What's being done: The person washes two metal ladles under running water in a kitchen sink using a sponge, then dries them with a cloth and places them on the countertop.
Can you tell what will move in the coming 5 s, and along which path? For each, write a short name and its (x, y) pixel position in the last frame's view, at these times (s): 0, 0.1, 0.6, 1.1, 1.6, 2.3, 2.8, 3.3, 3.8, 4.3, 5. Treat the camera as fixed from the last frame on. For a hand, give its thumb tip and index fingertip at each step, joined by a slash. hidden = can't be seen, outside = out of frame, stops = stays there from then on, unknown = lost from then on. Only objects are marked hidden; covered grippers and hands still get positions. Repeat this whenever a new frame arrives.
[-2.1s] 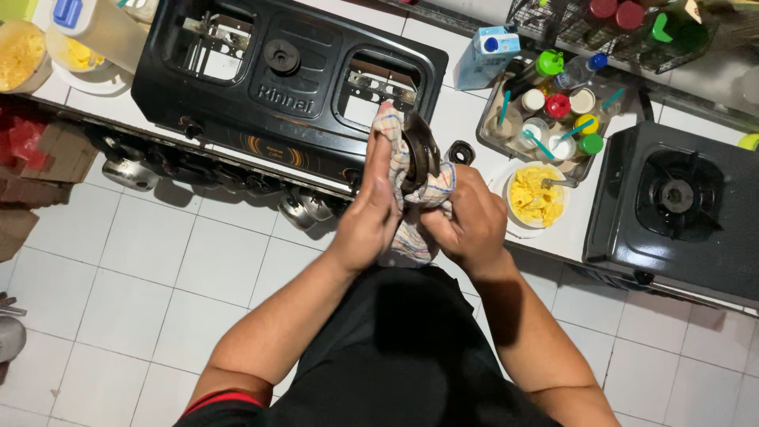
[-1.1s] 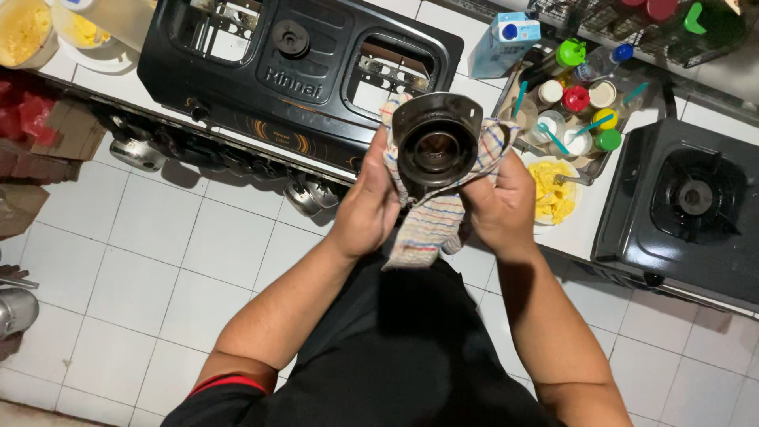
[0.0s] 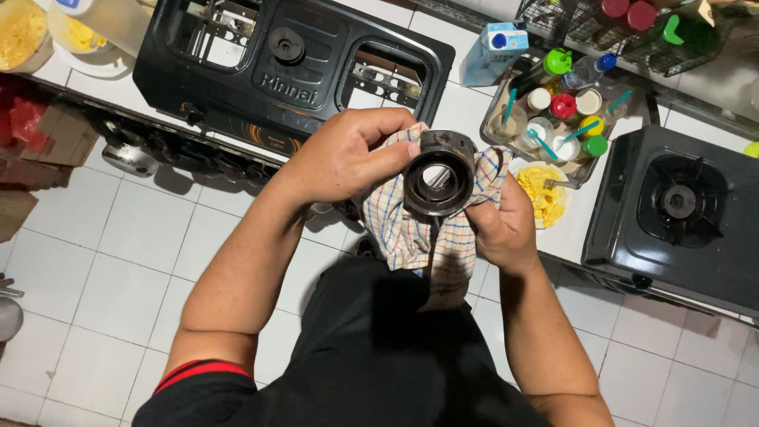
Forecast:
metal burner with round head and tube: (439, 180) (444, 176) (448, 159) (471, 120) (371, 109) (395, 154) (458, 198) (474, 183) (470, 191) stops
metal burner with round head and tube: (465, 155) (465, 155) (465, 155) (465, 155) (465, 155) (465, 155) (465, 155) (465, 155) (466, 161) (472, 143) (527, 228)
checkered dish cloth: (427, 231) (440, 230) (444, 224) (466, 207) (464, 199) (423, 243) (526, 320) (589, 381) (627, 367) (654, 371) (568, 199)
left hand: (412, 154)/(413, 152) (422, 141)/(420, 149) (411, 174)/(424, 159) (428, 180)/(439, 136) (341, 104)/(397, 123) (394, 151)/(419, 153) (470, 212)/(463, 203) (471, 202)/(460, 183) (444, 185)/(440, 169) (458, 174)/(446, 161) (476, 264)/(473, 224)
right hand: (469, 195)/(457, 167) (474, 192)/(467, 165) (476, 187)/(479, 150) (493, 143)/(496, 111) (512, 184)/(508, 151) (474, 190)/(449, 178) (608, 330)/(583, 316) (667, 387)/(638, 375) (710, 380)/(676, 368) outside/(722, 352) (560, 228)/(562, 180)

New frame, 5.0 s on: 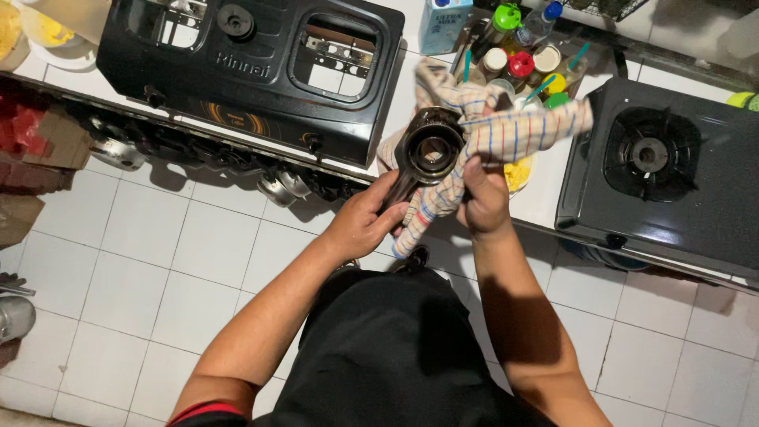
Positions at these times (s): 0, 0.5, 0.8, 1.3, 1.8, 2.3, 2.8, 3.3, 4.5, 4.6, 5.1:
metal burner with round head and tube: (427, 154) (304, 221) (291, 217) (208, 226) (219, 170) (249, 187) (254, 169) (231, 153) (224, 160) (206, 156) (209, 156)
checkered dish cloth: (480, 130) (334, 172) (360, 196) (244, 172) (255, 173) (249, 180) (313, 202) (292, 176) (303, 204) (285, 225) (293, 224)
left hand: (402, 208)/(399, 169) (284, 234)/(288, 208) (272, 244)/(267, 220) (217, 233)/(180, 214) (213, 233)/(180, 192) (249, 231)/(225, 194) (248, 236)/(237, 204) (215, 200)/(227, 182) (194, 226)/(203, 204) (189, 218)/(200, 201) (188, 214)/(223, 175)
right hand: (473, 159)/(476, 114) (340, 204)/(357, 166) (318, 223)/(326, 210) (221, 221)/(218, 189) (234, 227)/(223, 205) (243, 250)/(262, 156) (245, 217)/(243, 192) (298, 176)/(250, 163) (254, 216)/(265, 185) (245, 229)/(251, 197) (248, 232)/(262, 203)

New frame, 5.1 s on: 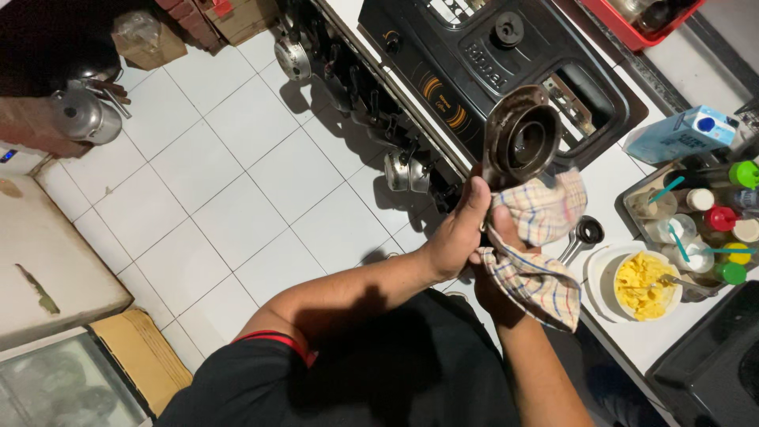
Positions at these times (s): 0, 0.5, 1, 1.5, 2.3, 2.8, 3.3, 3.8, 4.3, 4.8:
metal burner with round head and tube: (517, 148) (487, 149) (497, 175) (465, 173) (464, 163) (464, 202) (460, 205) (504, 244) (512, 243) (483, 242)
checkered dish cloth: (536, 247) (499, 247) (517, 255) (507, 254) (470, 223) (512, 229) (558, 278) (562, 247) (569, 264) (515, 256)
left hand: (488, 189)/(513, 169) (461, 182)/(496, 175) (476, 193)/(497, 202) (487, 182)/(472, 155) (432, 176)/(495, 194) (439, 171)/(514, 210) (476, 212)/(485, 175) (496, 257)/(524, 195) (480, 244)/(542, 195) (470, 242)/(505, 204)
right hand: (491, 227)/(505, 207) (464, 244)/(461, 215) (503, 257)/(528, 218) (489, 242)/(510, 226) (448, 247)/(455, 203) (474, 280)/(486, 236) (592, 263)/(556, 228) (532, 260)/(552, 227) (536, 280)/(573, 234) (513, 264)/(521, 232)

